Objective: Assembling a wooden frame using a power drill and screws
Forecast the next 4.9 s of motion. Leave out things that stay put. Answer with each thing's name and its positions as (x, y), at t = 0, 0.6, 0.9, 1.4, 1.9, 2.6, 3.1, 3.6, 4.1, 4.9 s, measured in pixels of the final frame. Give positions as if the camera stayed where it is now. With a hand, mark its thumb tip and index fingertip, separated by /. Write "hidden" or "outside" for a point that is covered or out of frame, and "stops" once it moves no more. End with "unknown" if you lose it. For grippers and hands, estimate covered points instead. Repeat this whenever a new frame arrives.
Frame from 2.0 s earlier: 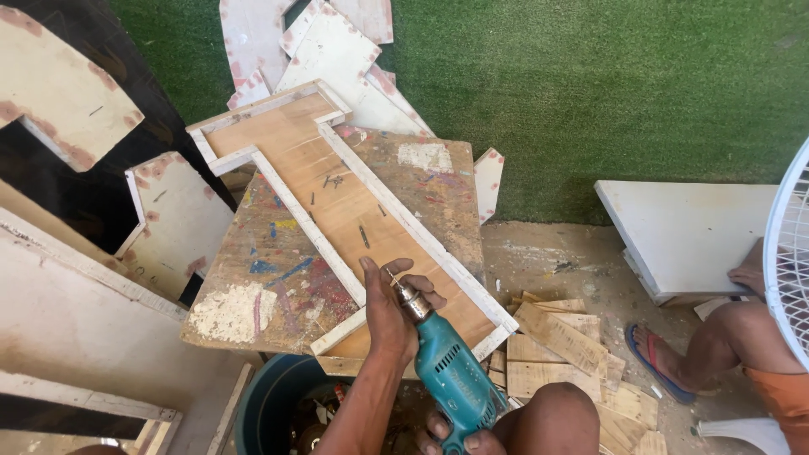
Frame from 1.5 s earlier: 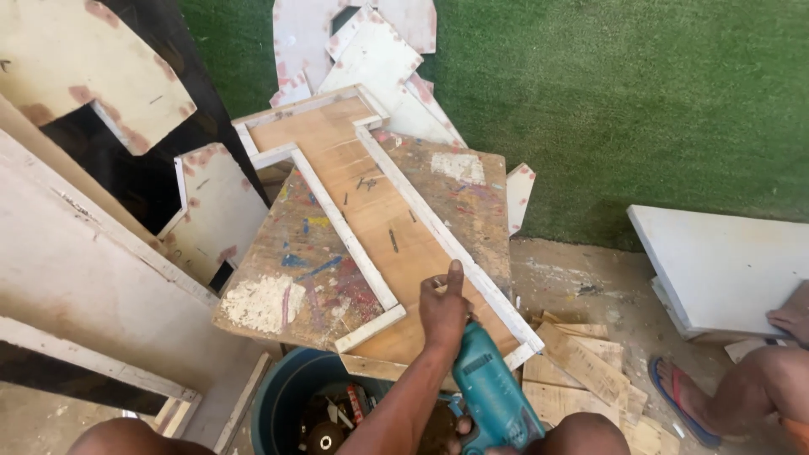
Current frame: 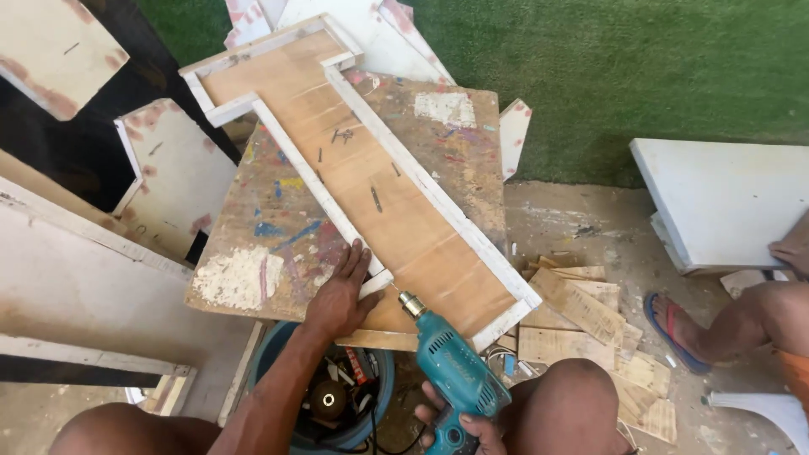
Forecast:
teal power drill: (458, 373) (450, 374) (449, 374) (446, 366) (442, 363) (440, 355) (446, 356) (435, 354) (432, 356) (547, 398)
right hand: (466, 419)/(449, 374) (458, 421)/(453, 367) (452, 417)/(442, 380) (451, 413)/(441, 375) (447, 406)/(443, 369) (440, 397)/(430, 370) (448, 397)/(437, 375) (436, 389)/(431, 363) (427, 390)/(422, 366) outside/(531, 397)

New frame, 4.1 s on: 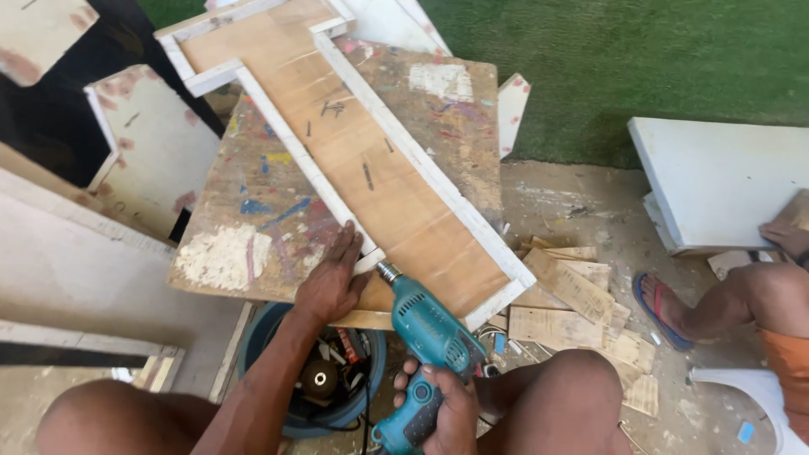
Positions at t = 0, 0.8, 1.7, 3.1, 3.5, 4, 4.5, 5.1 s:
teal power drill: (432, 339) (547, 381) (552, 375) (520, 360) (516, 357) (514, 353) (513, 353) (518, 345)
wooden frame shaped like the numeral 1: (358, 161) (358, 161) (370, 144) (377, 133) stops
left hand: (366, 276)/(357, 236) (367, 274)/(360, 233) (448, 296)/(427, 280) (469, 279)/(483, 252) (458, 276)/(479, 254) (458, 279)/(479, 253) (463, 282)/(481, 254) (482, 280)/(485, 256)
right hand: (428, 373)/(422, 349) (555, 438)/(531, 380) (550, 431)/(525, 375) (503, 393)/(496, 353) (497, 378)/(491, 363) (490, 374)/(484, 353) (485, 370)/(483, 352) (486, 360)/(485, 345)

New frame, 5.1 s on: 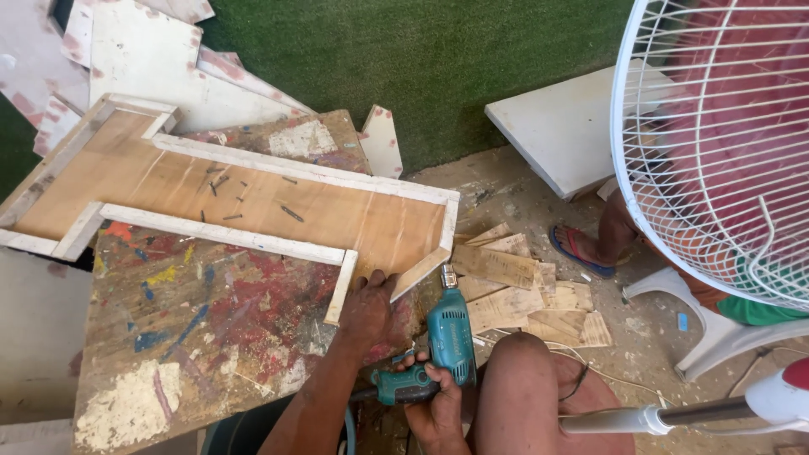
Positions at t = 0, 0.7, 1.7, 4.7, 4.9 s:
teal power drill: (450, 344) (451, 341) (498, 353) (470, 377) (459, 381)
wooden frame shaped like the numeral 1: (255, 203) (255, 203) (257, 206) (287, 254) (289, 246)
left hand: (400, 300)/(395, 277) (383, 305)/(389, 277) (400, 306)/(390, 278) (203, 388)/(181, 386) (210, 384)/(174, 382)
right hand: (428, 371)/(424, 357) (432, 367)/(426, 355) (503, 402)/(479, 363) (478, 440)/(447, 406) (476, 444)/(443, 400)

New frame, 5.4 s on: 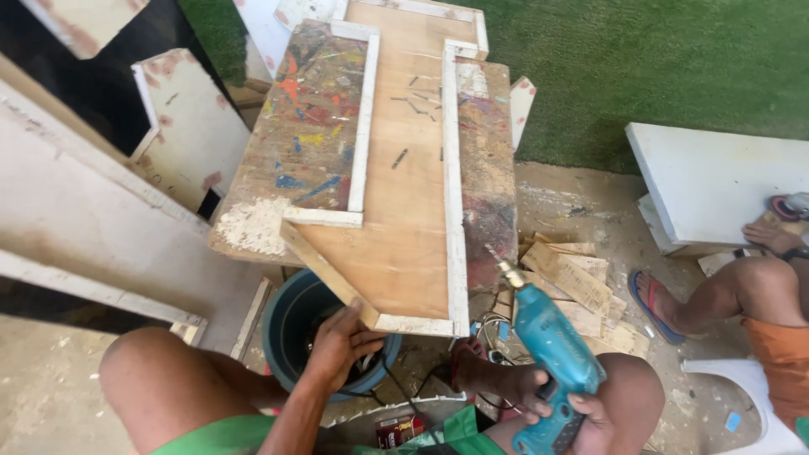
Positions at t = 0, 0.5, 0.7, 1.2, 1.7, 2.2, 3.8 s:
teal power drill: (559, 350) (548, 348) (550, 346) (554, 354) (553, 370) (481, 353) (466, 316)
wooden frame shaped like the numeral 1: (407, 154) (416, 151) (419, 146) (420, 150) (394, 158) (356, 164) (419, 120)
left hand: (357, 303)/(373, 310) (381, 290)/(387, 306) (389, 287)/(402, 315) (407, 304)/(410, 315) (317, 300)/(326, 303) (257, 282)/(237, 285) (292, 189)/(279, 186)
right hand: (577, 399)/(545, 360) (570, 396)/(536, 361) (571, 395)/(538, 353) (568, 401)/(538, 366) (568, 426)/(538, 394) (506, 395)/(475, 367) (478, 369)/(448, 344)

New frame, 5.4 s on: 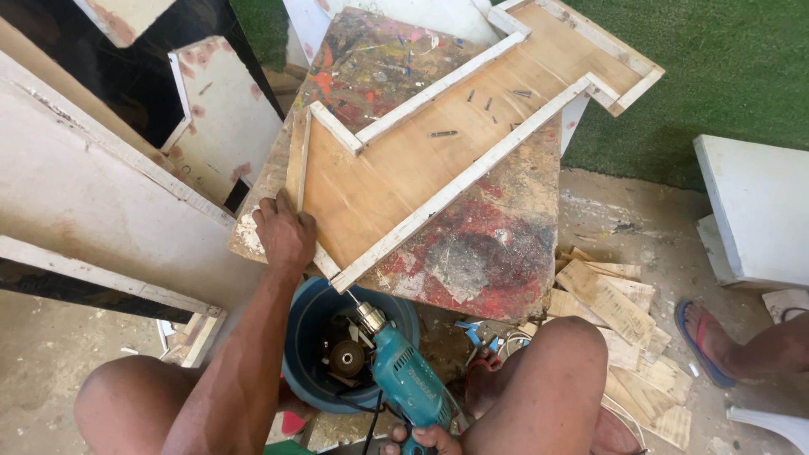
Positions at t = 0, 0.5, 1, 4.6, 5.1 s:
wooden frame shaped like the numeral 1: (436, 142) (435, 138) (435, 138) (423, 158) (410, 176)
left hand: (304, 219)/(285, 191) (306, 216)/(284, 188) (302, 216)/(284, 191) (367, 264)/(352, 244) (280, 246)/(272, 224)

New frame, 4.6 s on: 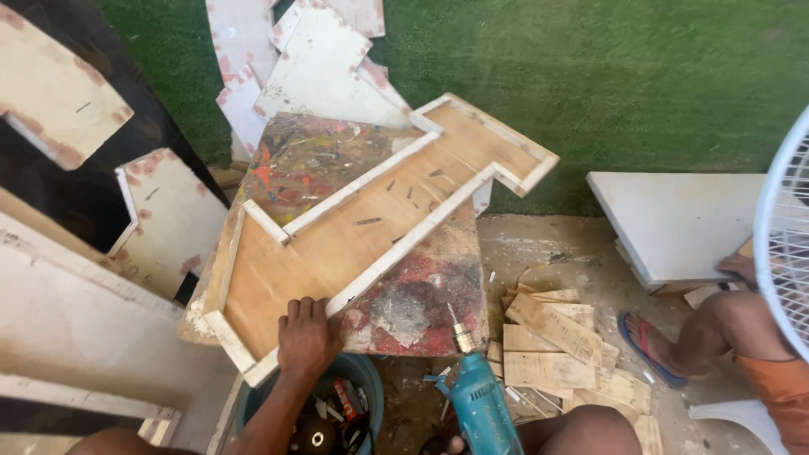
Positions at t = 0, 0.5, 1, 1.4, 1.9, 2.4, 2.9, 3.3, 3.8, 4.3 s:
teal power drill: hidden hidden (535, 404) (541, 411) (537, 411) (531, 405) (526, 403) (522, 398) (522, 396) (518, 387)
wooden frame shaped like the numeral 1: (377, 217) (368, 234) (334, 238) (347, 234) (334, 229) stops
left hand: (336, 318)/(320, 302) (250, 313)/(242, 294) (216, 291)/(212, 261) (437, 281)/(430, 250) (430, 274)/(434, 248) (430, 264)/(434, 245) (439, 266)/(432, 247) (433, 270)/(433, 248) stops

